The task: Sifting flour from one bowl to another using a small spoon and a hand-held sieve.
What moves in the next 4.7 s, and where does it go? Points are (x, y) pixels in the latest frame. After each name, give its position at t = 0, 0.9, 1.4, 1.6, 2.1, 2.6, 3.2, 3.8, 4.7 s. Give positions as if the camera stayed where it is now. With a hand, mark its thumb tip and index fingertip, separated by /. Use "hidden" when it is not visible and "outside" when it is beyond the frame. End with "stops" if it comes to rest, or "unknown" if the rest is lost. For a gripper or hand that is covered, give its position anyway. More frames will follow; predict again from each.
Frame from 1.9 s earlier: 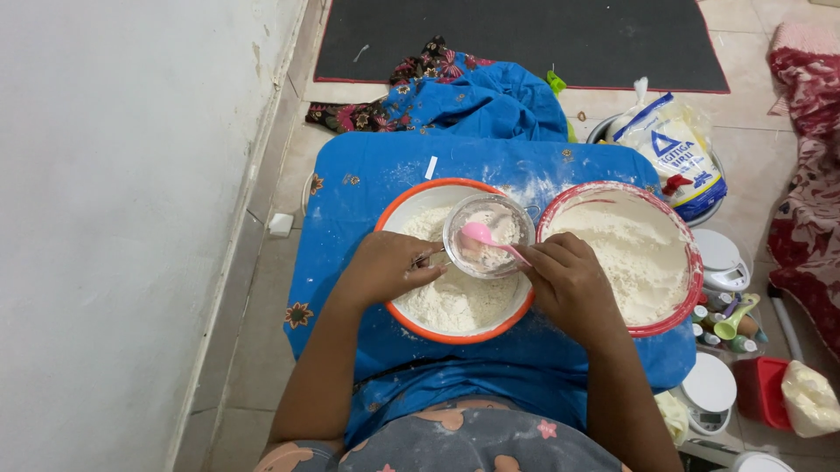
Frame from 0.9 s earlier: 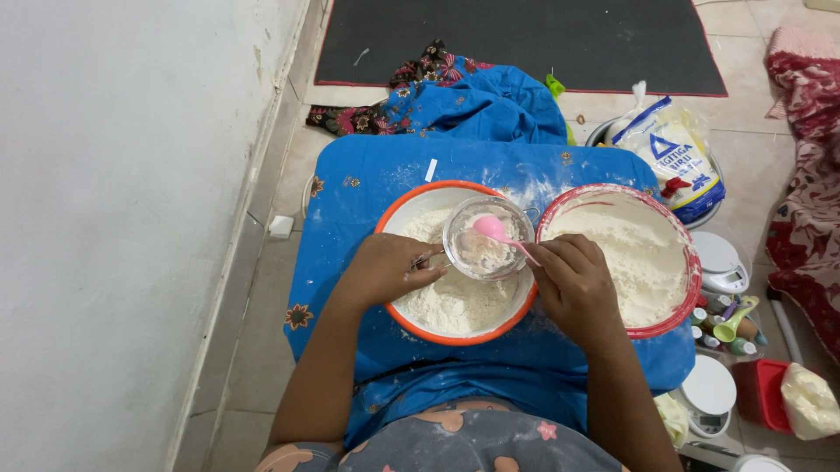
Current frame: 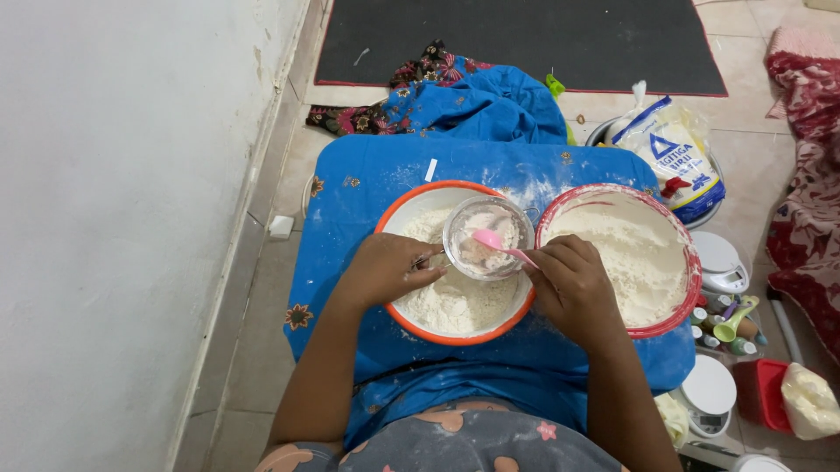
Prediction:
small pink plastic spoon: (501, 246) (498, 247) (497, 247) (498, 248) (497, 247) (497, 247) (488, 257) stops

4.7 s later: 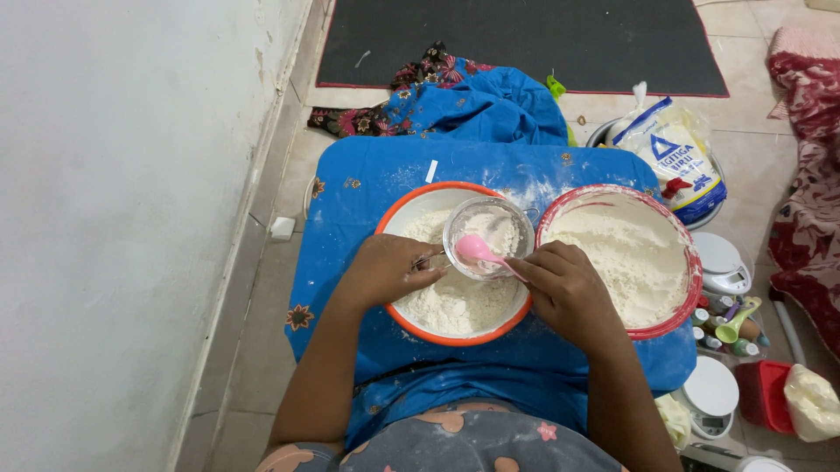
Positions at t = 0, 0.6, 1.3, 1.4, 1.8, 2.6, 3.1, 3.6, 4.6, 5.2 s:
small pink plastic spoon: (488, 256) (492, 257) (488, 253) (490, 255) (491, 245) (496, 270) (499, 270) (487, 251) (487, 256) (489, 265)
left hand: (434, 269)/(438, 253) (432, 268)/(437, 253) (433, 270)/(439, 250) (434, 269)/(438, 250) (435, 267)/(439, 251) (436, 265)/(435, 254) (436, 266)/(435, 255) (436, 266)/(437, 253) (441, 274)/(432, 265) (441, 282)/(415, 284)
right hand: (518, 270)/(506, 262) (522, 272)/(513, 257) (514, 270)/(510, 261) (516, 269)/(513, 259) (514, 269)/(510, 255) (522, 282)/(514, 270) (527, 277)/(522, 269) (516, 271)/(510, 257) (515, 286)/(508, 266) (518, 296)/(507, 272)

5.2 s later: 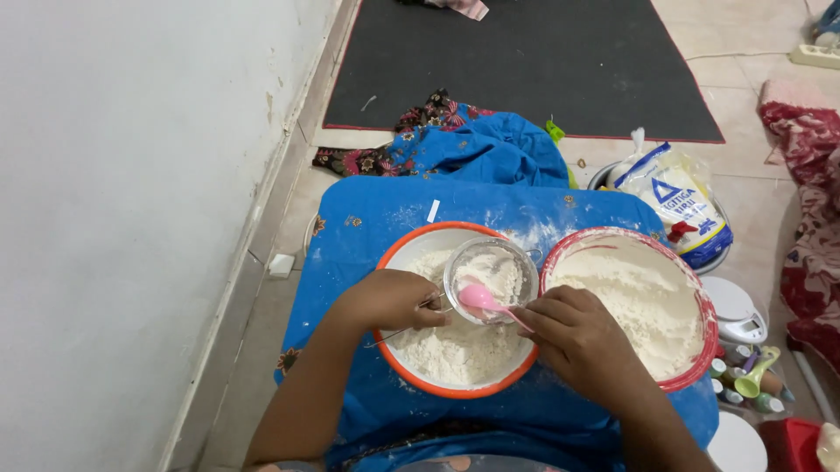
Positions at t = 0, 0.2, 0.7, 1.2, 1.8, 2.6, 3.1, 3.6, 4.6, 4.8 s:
small pink plastic spoon: (493, 305) (499, 314) (487, 303) (506, 320) (492, 310) (486, 315) (494, 322) (505, 289) (500, 273) (479, 290)
right hand: (525, 338)/(512, 313) (537, 344)/(517, 315) (532, 354)/(505, 314) (527, 353)/(528, 329) (519, 350)/(507, 324) (515, 353)/(502, 322) (521, 362)/(504, 331) (525, 320)/(519, 299) (526, 308)/(519, 288) (516, 315)/(500, 301)

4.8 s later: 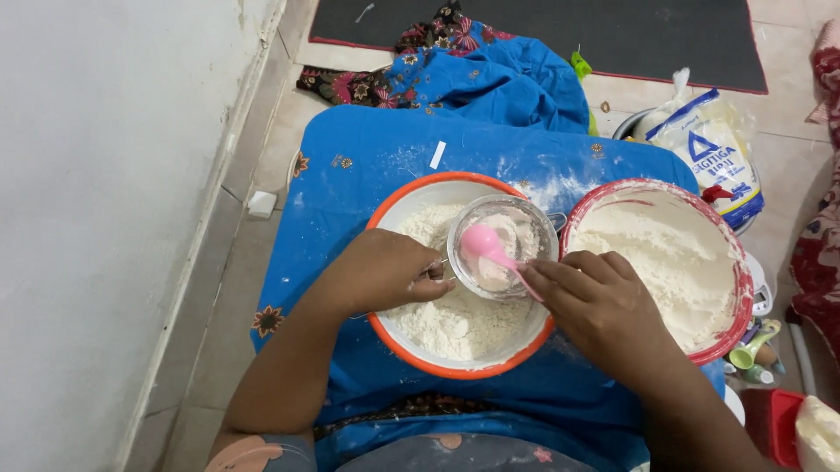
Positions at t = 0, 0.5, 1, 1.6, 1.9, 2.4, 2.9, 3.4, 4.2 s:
small pink plastic spoon: (499, 257) (517, 292) (500, 252) (493, 268) (516, 241) (516, 245) (521, 238) (522, 244) (525, 249)
right hand: (539, 288)/(522, 271) (541, 304)/(536, 293) (538, 287)/(524, 269) (537, 319)/(519, 281) (547, 289)/(541, 261) (542, 286)/(540, 267) (547, 280)/(541, 261) (547, 282)/(543, 268) (549, 285)/(546, 270)

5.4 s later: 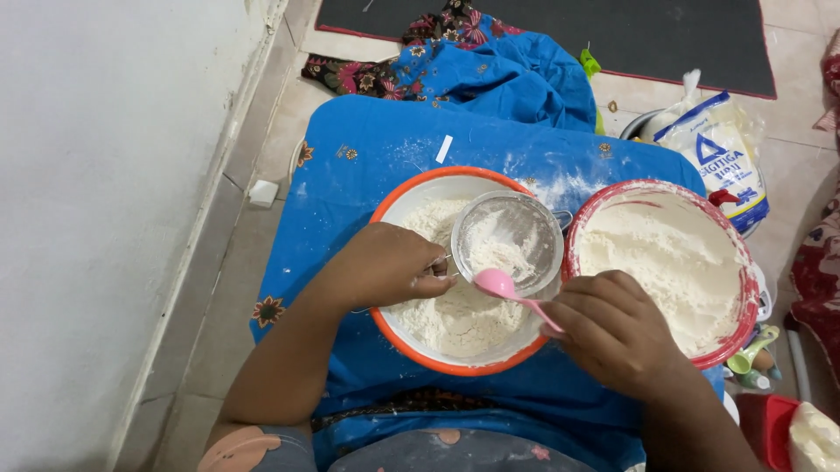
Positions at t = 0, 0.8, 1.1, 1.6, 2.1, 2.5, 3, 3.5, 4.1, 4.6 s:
small pink plastic spoon: (513, 295) (508, 264) (525, 240) (513, 280) (510, 264) (509, 247) (542, 290) (518, 262) (530, 266) (530, 281)
right hand: (539, 326)/(548, 311) (539, 290)/(531, 277) (552, 282)/(548, 261) (550, 307)/(535, 289) (546, 306)/(531, 276) (547, 282)/(536, 267) (564, 306)/(568, 302) (558, 285)/(538, 274) (569, 288)/(553, 271) (561, 301)/(557, 287)

